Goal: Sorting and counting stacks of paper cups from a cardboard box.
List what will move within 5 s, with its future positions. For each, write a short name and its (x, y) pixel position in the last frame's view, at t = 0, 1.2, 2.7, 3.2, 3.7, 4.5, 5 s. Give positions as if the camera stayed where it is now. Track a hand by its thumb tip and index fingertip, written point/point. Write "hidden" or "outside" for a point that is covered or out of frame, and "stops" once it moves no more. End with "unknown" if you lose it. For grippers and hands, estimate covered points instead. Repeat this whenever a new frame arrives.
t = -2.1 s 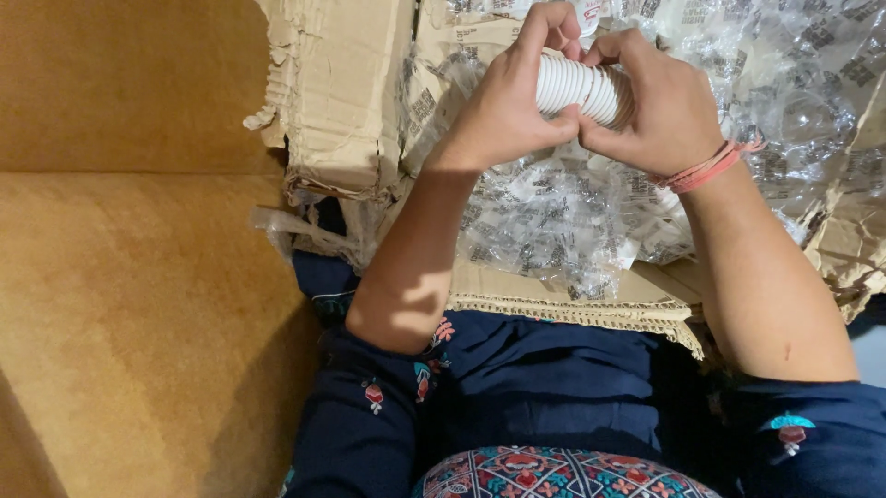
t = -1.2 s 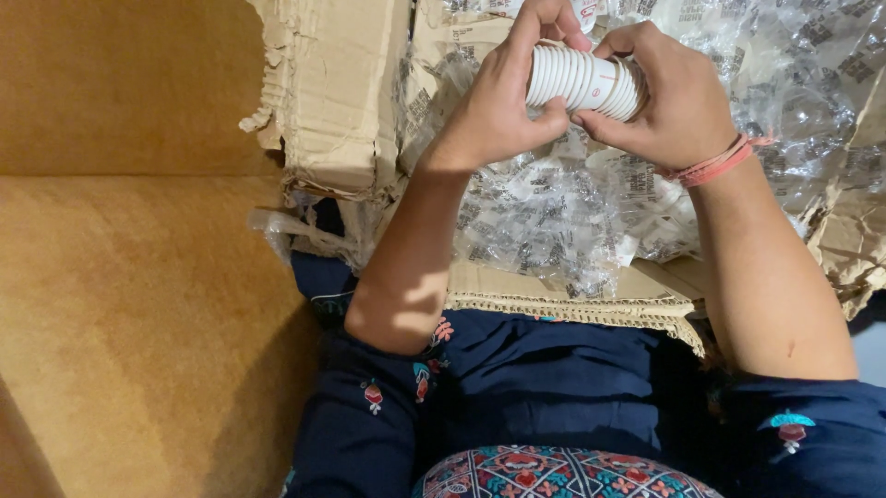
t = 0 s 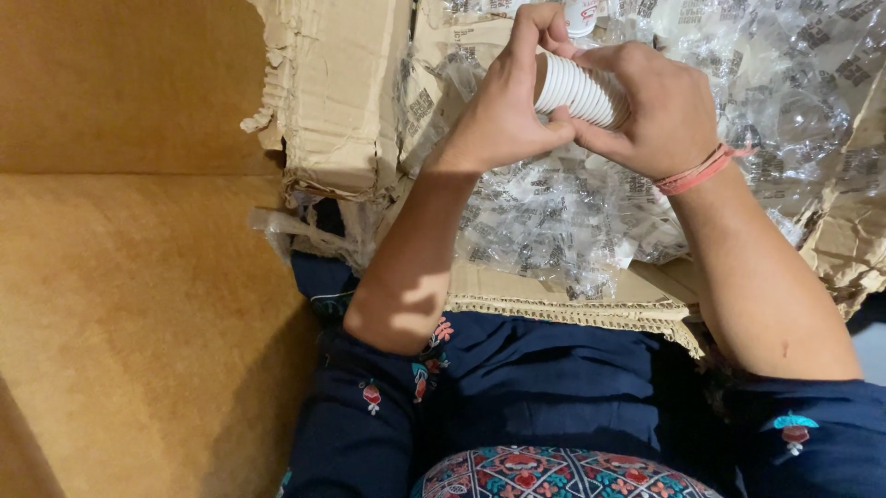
tall stack of white paper cups: (581, 91) (576, 89) (574, 96) (572, 97) (573, 99) (579, 102) (620, 77)
left hand: (566, 108)/(563, 28) (563, 104)/(552, 19) (542, 114)/(545, 44) (544, 116)/(542, 48) (546, 114)/(542, 49) (558, 114)/(550, 39) (597, 180)/(581, 18)
right hand: (569, 121)/(590, 65) (566, 120)/(587, 54) (566, 125)/(587, 66) (564, 127)/(586, 71) (564, 127)/(583, 71) (560, 133)/(575, 62) (634, 49)/(669, 5)

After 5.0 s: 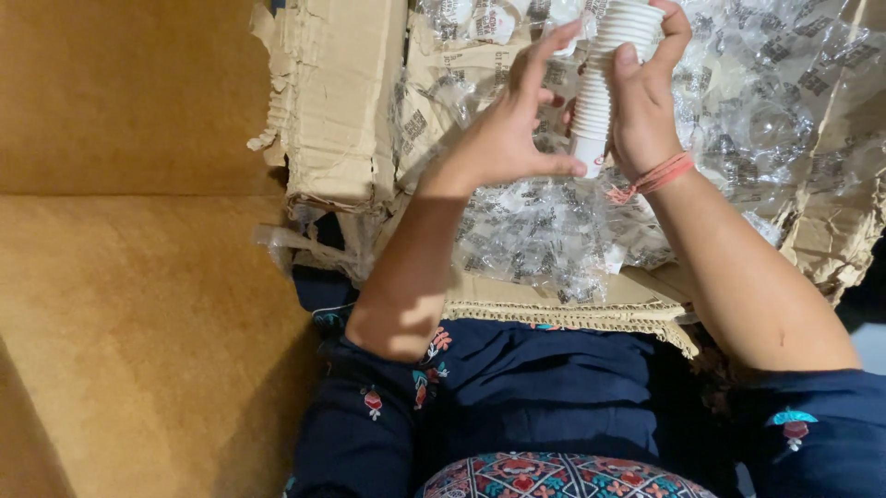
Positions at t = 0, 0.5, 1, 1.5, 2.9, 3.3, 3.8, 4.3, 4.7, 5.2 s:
tall stack of white paper cups: (606, 80) (645, 69) (583, 128) (639, 177) (568, 224) (632, 219) (583, 269) (577, 251) (588, 269) (593, 271)
clear printed plastic sleeve: hidden hidden hidden hidden (396, 83) (478, 57) (520, 125) (508, 133) (516, 145) (543, 152)
left hand: (586, 180)/(568, 25) (580, 157)/(625, 54) (546, 119)/(568, 34) (559, 136)/(571, 60) (377, 61)/(369, 61) (454, 39)/(458, 34) (495, 130)/(501, 127) (501, 165)/(501, 128) (504, 161)/(503, 125) (556, 186)/(543, 119)
right hand: (619, 54)/(652, 12) (747, 27)/(684, 10) (588, 157)/(602, 61) (648, 226)/(620, 163) (577, 255)/(569, 204) (631, 252)/(624, 204) (591, 309)/(578, 263) (585, 295)/(574, 253) (614, 291)/(591, 260) (627, 270)/(597, 245)

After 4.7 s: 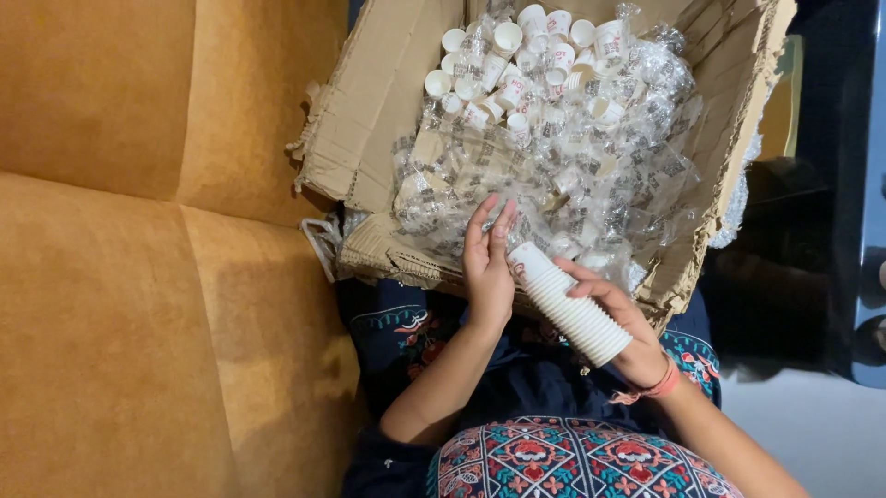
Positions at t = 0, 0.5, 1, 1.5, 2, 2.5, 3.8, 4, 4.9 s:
tall stack of white paper cups: (569, 304) (574, 305) (594, 290) (558, 306) (562, 303) (562, 292) (541, 252) (560, 251) (572, 282)
clear printed plastic sleeve: (507, 213) (528, 219) (523, 215) (519, 232) (545, 243) (546, 247) (538, 249) (558, 251) (577, 285)
left hand: (499, 225)/(496, 198) (538, 243)/(527, 195) (529, 242)/(521, 205) (501, 239)/(494, 218) (523, 247)/(566, 219) (521, 246)/(571, 230) (574, 282)/(587, 274) (544, 262)/(584, 268) (582, 308)/(576, 245)
right hand: (590, 319)/(571, 297) (597, 303)/(575, 286) (614, 307)/(602, 277) (566, 338)/(562, 307) (552, 341)/(551, 315) (569, 325)/(563, 287) (584, 278)/(598, 268) (595, 280)/(593, 265) (602, 284)/(604, 279)

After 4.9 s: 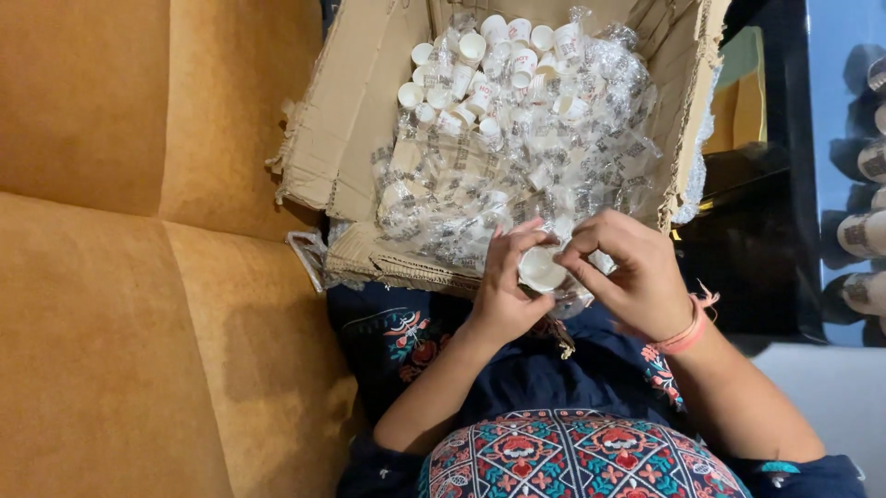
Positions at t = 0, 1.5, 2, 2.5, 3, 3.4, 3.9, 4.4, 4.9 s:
tall stack of white paper cups: (543, 266) (580, 268) (621, 250) (693, 311) (817, 356) (876, 333) outside outside outside
clear printed plastic sleeve: (548, 268) (580, 268) (615, 252) (688, 317) (817, 356) (876, 333) outside outside outside
bunch of plastic-wrapped cup stacks: (867, 208) (867, 208) (867, 208) (867, 208) (867, 208) (867, 208) outside outside outside
left hand: (558, 291)/(543, 229) (569, 276)/(593, 244) (594, 318)/(550, 185) (725, 356)/(734, 248) (691, 312)/(697, 236) (789, 363)/(791, 235) (859, 314)/(870, 163) outside outside
right hand: (570, 264)/(570, 258) (573, 312)/(570, 285) (686, 242)/(653, 230) (652, 331)/(702, 278) (761, 334)/(825, 332) (764, 331)/outside (800, 293)/outside (840, 258)/outside (854, 233)/outside

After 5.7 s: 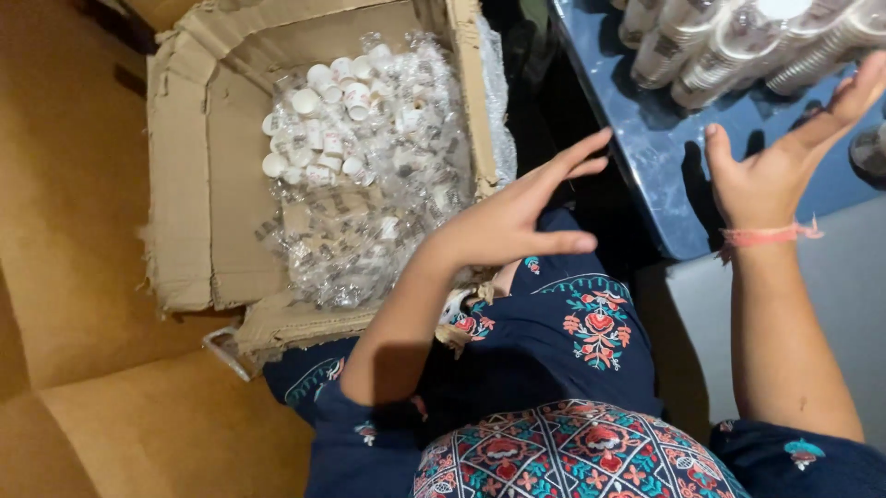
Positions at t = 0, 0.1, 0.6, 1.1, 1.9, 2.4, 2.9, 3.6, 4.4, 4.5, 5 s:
short stack of white paper cups: hidden hidden hidden hidden hidden hidden hidden hidden (426, 182) (425, 185) (381, 222)
left hand: (595, 256)/(604, 133) (490, 258)/(485, 168) (325, 283)/(306, 258) (333, 292)/(312, 269) (308, 288)/(252, 279) (318, 289)/(269, 274) (199, 421)/(169, 422) (352, 330)/(340, 320) (239, 317)/(222, 296) (227, 313)/(210, 291) (337, 242)/(315, 216)
right hand: (722, 140)/(855, 86) (702, 166)/(822, 114) (466, 285)/(449, 258) (358, 237)/(307, 233) (339, 216)/(312, 180) (390, 250)/(371, 232) (425, 238)/(401, 219) (421, 252)/(390, 224) (454, 224)/(437, 204) (450, 224)/(446, 209) (397, 230)/(384, 212)

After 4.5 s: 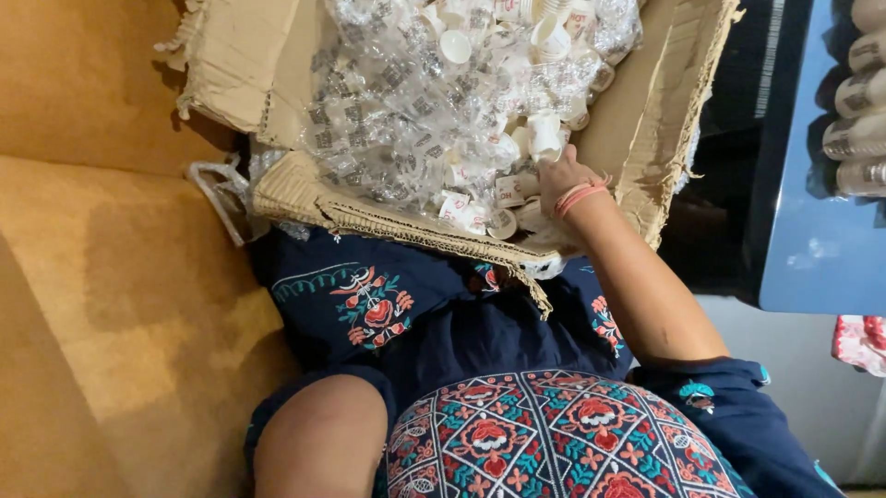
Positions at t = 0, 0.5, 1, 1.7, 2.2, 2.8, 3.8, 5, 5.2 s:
short stack of white paper cups: (545, 137) (529, 156) (525, 183) (527, 188) (547, 180) (526, 185) (562, 154) (581, 150) (567, 156)
short stack of white paper cups: hidden hidden hidden hidden (501, 191) (495, 193) (510, 181) stops
left hand: (500, 193)/(491, 154) (515, 157)/(509, 115) (518, 206)/(515, 163) (514, 220)/(513, 165) (519, 213)/(511, 167) (522, 213)/(511, 160) (537, 208)/(513, 149) (526, 199)/(524, 145) (535, 203)/(513, 159)
right hand: (552, 189)/(547, 171) (543, 174)/(539, 147) (528, 204)/(531, 163) (529, 205)/(533, 169) (547, 195)/(557, 160) (535, 203)/(536, 164) (577, 167)/(577, 154) (596, 170)/(590, 156) (590, 168)/(587, 156)

